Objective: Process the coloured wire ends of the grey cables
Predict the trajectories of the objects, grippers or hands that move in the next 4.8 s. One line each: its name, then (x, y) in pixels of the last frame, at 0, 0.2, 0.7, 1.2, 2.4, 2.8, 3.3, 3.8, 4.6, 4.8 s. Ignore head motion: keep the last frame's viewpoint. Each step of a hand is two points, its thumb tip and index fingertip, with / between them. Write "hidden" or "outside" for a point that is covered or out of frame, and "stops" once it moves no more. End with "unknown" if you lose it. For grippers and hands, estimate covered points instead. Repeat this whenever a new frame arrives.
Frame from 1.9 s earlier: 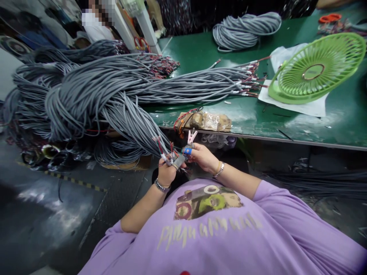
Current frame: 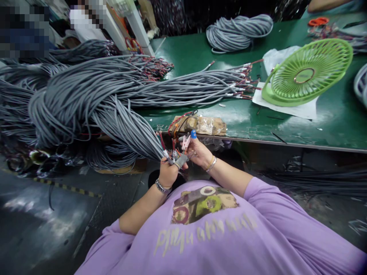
left hand: (186, 157)/(186, 166) (184, 160)/(184, 167) (183, 155)/(185, 164) (185, 157)/(185, 165) (182, 157)/(185, 163) (180, 161)/(182, 163) (186, 167)/(187, 169) (185, 161)/(185, 164) (179, 162)/(179, 168) (177, 161)/(178, 166)
right hand: (192, 128)/(182, 140) (193, 131)/(181, 142) (191, 136)/(186, 144) (189, 131)/(184, 140) (189, 130)/(183, 140) (194, 132)/(183, 146) (184, 160)/(186, 159) (187, 159)/(187, 158) (180, 158)/(183, 160) (185, 157)/(186, 159)

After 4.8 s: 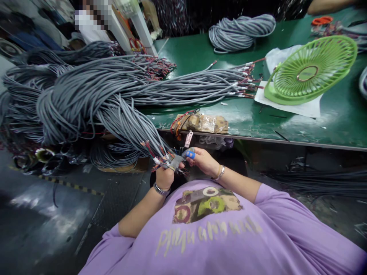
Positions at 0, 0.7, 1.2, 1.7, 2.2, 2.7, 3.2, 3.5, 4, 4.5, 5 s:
left hand: (179, 158)/(180, 163) (185, 153)/(185, 158) (187, 154)/(185, 160) (183, 157)/(184, 161) (183, 154)/(185, 160) (186, 154)/(187, 161) (183, 155)/(184, 161) stops
right hand: (187, 153)/(188, 157) (193, 133)/(188, 143) (192, 127)/(186, 138) (194, 129)/(184, 139) (191, 129)/(186, 137) (191, 130)/(185, 137) (194, 129)/(185, 138) (192, 131)/(185, 138) (191, 129)/(187, 137) (197, 129)/(186, 138) (185, 153)/(188, 153)

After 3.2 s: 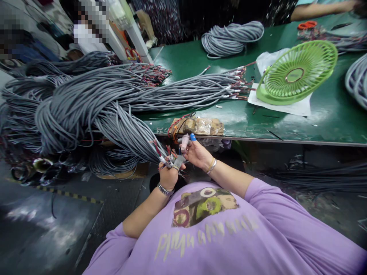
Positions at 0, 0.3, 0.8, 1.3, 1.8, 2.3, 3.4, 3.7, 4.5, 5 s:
bunch of grey cables with coloured wire ends: (139, 137) (138, 139) (139, 138) (138, 140) (139, 139) (139, 138) (138, 139) (139, 137) (139, 139) (143, 130)
left hand: (181, 159)/(182, 164) (179, 160)/(180, 167) (181, 158)/(182, 165) (177, 161)/(178, 166) (179, 160)/(180, 166) (177, 159)/(180, 165) (181, 157)/(182, 164) (185, 157)/(185, 163) (177, 161)/(180, 164) (164, 134)/(171, 142)
right hand: (190, 133)/(181, 142) (188, 134)/(181, 142) (187, 132)/(184, 141) (193, 132)/(182, 142) (182, 156)/(185, 157) (184, 157)/(187, 159) (188, 134)/(182, 145) (187, 132)/(182, 142) (194, 140)/(190, 149) (216, 158)/(213, 160)

